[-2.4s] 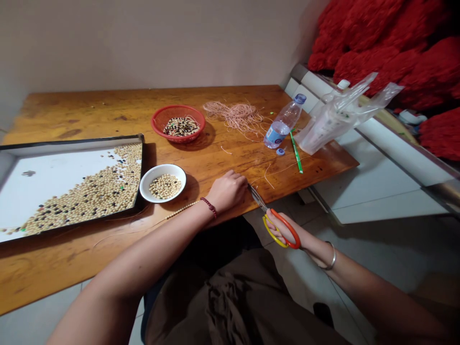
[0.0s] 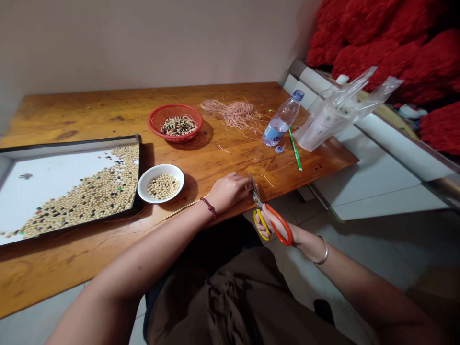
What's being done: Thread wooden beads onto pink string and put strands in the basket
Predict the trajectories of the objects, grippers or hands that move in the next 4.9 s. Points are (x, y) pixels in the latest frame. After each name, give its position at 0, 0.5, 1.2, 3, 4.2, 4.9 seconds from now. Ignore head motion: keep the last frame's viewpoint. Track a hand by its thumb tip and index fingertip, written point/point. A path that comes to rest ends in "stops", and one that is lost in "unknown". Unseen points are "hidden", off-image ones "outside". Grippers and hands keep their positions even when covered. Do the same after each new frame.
scissors with orange and yellow handles: (264, 211) (263, 213) (262, 213) (254, 197) (170, 285) (163, 271)
strand of wooden beads on pink string: (189, 205) (188, 206) (189, 205) (206, 199) (200, 206) (202, 204)
right hand: (261, 205)/(259, 224) (261, 206)/(259, 224) (261, 203)/(261, 225) (243, 207)/(242, 211) (178, 269)/(181, 293) (168, 256)/(174, 283)

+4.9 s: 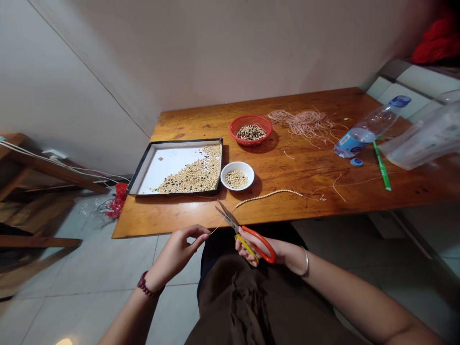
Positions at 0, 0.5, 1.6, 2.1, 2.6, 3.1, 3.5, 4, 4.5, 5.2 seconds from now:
scissors with orange and yellow handles: (241, 233) (240, 232) (323, 168) (305, 154) stops
strand of wooden beads on pink string: (270, 194) (270, 193) (270, 193) (270, 193) (271, 192) (271, 192) (267, 196) (268, 186) (256, 161) (259, 166)
left hand: (210, 236)/(211, 237) (205, 233)/(206, 237) (186, 209)/(186, 205) (217, 206)/(217, 203) (223, 200)/(223, 201) (221, 203)/(222, 200) (225, 209)/(225, 210) (246, 162)/(251, 158) (246, 146)/(249, 143) (255, 149)/(254, 140)
right hand: (239, 226)/(239, 250) (238, 222)/(242, 247) (313, 175)/(320, 178) (307, 162)/(310, 158) (308, 195)/(306, 193) (310, 192)/(309, 194) (303, 194)/(302, 192) (296, 154)/(289, 145) (266, 135)/(262, 133) (255, 146)/(258, 140)

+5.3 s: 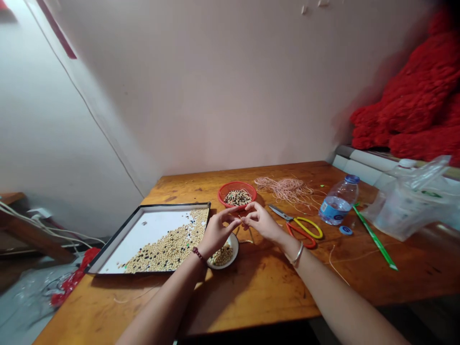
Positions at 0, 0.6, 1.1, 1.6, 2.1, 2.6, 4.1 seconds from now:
left hand: (243, 220)/(242, 208) (241, 219)/(242, 221) (239, 216)/(238, 213) (243, 222)/(243, 222) (243, 220)/(241, 222) (245, 224)/(241, 214) (246, 225)/(244, 213)
right hand: (241, 217)/(247, 211) (240, 220)/(242, 218) (243, 214)/(243, 217) (241, 215)/(242, 220) (242, 222)/(241, 226) (240, 220)/(249, 232) (242, 216)/(241, 223)

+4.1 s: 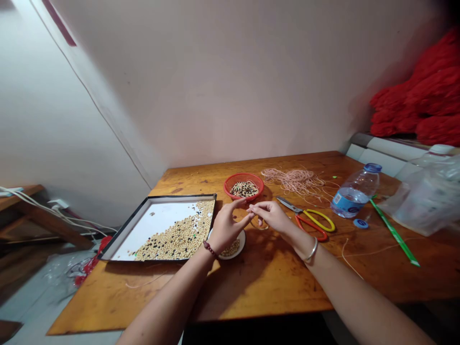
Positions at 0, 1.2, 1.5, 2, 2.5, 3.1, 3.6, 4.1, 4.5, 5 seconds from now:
strand of wooden beads on pink string: (260, 228) (256, 232) (252, 228) (256, 228) (245, 226) (245, 226) (245, 227) (246, 220) (244, 221) (244, 224)
small white bowl of beads: (230, 243) (230, 243) (230, 243) (230, 243) (230, 243) (230, 243) (230, 243) (229, 238) (225, 245) (217, 289)
left hand: (253, 216)/(251, 204) (251, 212)/(250, 211) (248, 208)/(248, 208) (244, 205)/(239, 203) (236, 199)/(227, 200) (244, 205)/(235, 203) (247, 208)/(239, 205) (228, 223)/(228, 220) (226, 226)/(226, 227) (219, 259)/(216, 262)
right hand: (248, 207)/(248, 214) (252, 206)/(251, 208) (252, 206)/(251, 208) (252, 202)/(254, 206) (263, 193)/(263, 198) (246, 211)/(242, 205) (245, 215)/(243, 213) (257, 205)/(257, 207) stops

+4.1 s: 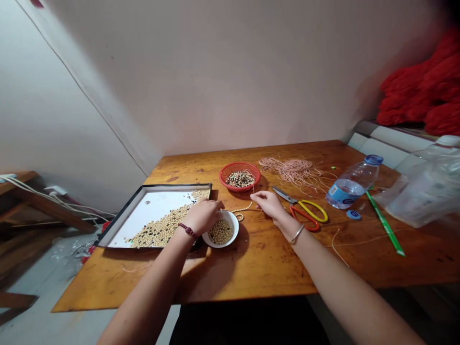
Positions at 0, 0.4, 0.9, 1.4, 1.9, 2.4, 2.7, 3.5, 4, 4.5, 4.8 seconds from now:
small white bowl of beads: (221, 229) (216, 237) (207, 277) (212, 260) (215, 256) stops
left hand: (221, 214)/(222, 211) (219, 218)/(219, 218) (210, 249)/(208, 251) (214, 237)/(213, 237) (245, 231)/(243, 230) (238, 226)/(238, 229) (225, 234)/(220, 237) (245, 215)/(242, 217) (240, 211)/(237, 214) (226, 230)/(222, 232) (235, 227)/(229, 224)

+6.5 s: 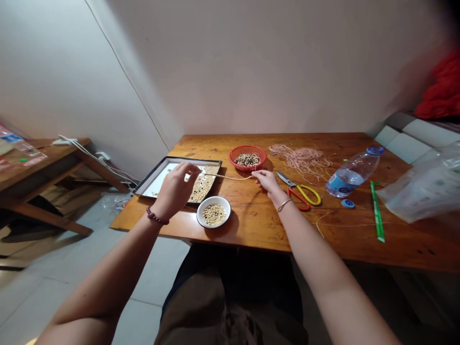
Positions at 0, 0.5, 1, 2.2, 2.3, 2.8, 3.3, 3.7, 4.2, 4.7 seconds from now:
strand of wooden beads on pink string: (231, 178) (229, 193) (247, 185) (232, 199) (232, 202) (237, 197) stops
small white bowl of beads: (213, 213) (214, 213) (228, 188) (227, 175) stops
left hand: (199, 174)/(200, 176) (203, 208)/(206, 210) (224, 183)/(225, 182) (228, 180)/(230, 184) (228, 180)/(230, 184) (227, 180)/(229, 180) (230, 184)/(233, 184) (232, 186)/(233, 187) (229, 182)/(230, 178) (232, 188)/(232, 182)
right hand: (252, 173)/(252, 175) (243, 175)/(244, 178) (260, 166)/(260, 167) (227, 185)/(227, 188) (227, 185)/(227, 188) (233, 177)/(232, 180) (229, 186)/(227, 188) (234, 187)/(231, 191) (233, 180)/(233, 184) (232, 179)/(231, 183)

